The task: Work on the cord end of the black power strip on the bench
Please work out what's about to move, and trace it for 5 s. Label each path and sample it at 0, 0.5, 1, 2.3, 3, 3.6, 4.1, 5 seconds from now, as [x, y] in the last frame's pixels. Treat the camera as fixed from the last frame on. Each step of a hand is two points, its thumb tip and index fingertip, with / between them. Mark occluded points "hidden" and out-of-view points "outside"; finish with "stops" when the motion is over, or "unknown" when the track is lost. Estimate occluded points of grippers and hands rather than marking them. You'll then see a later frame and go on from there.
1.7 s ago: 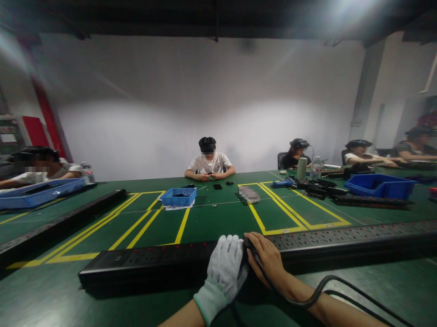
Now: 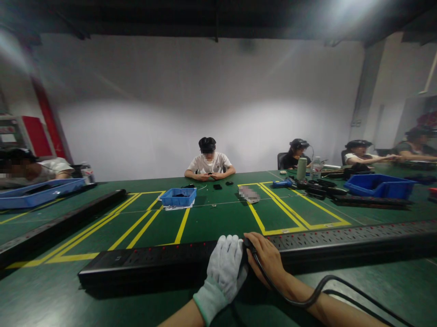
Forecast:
black power cord with plug: [309, 302] [310, 304] [314, 287] [291, 297] [292, 301] stops
left hand: [244, 261]/[243, 242] [244, 262]/[243, 242] [239, 263]/[241, 243] [229, 264]/[229, 244] stops
right hand: [252, 249]/[245, 235] [251, 248]/[245, 235] [255, 230]/[250, 221] [239, 251]/[231, 237] stops

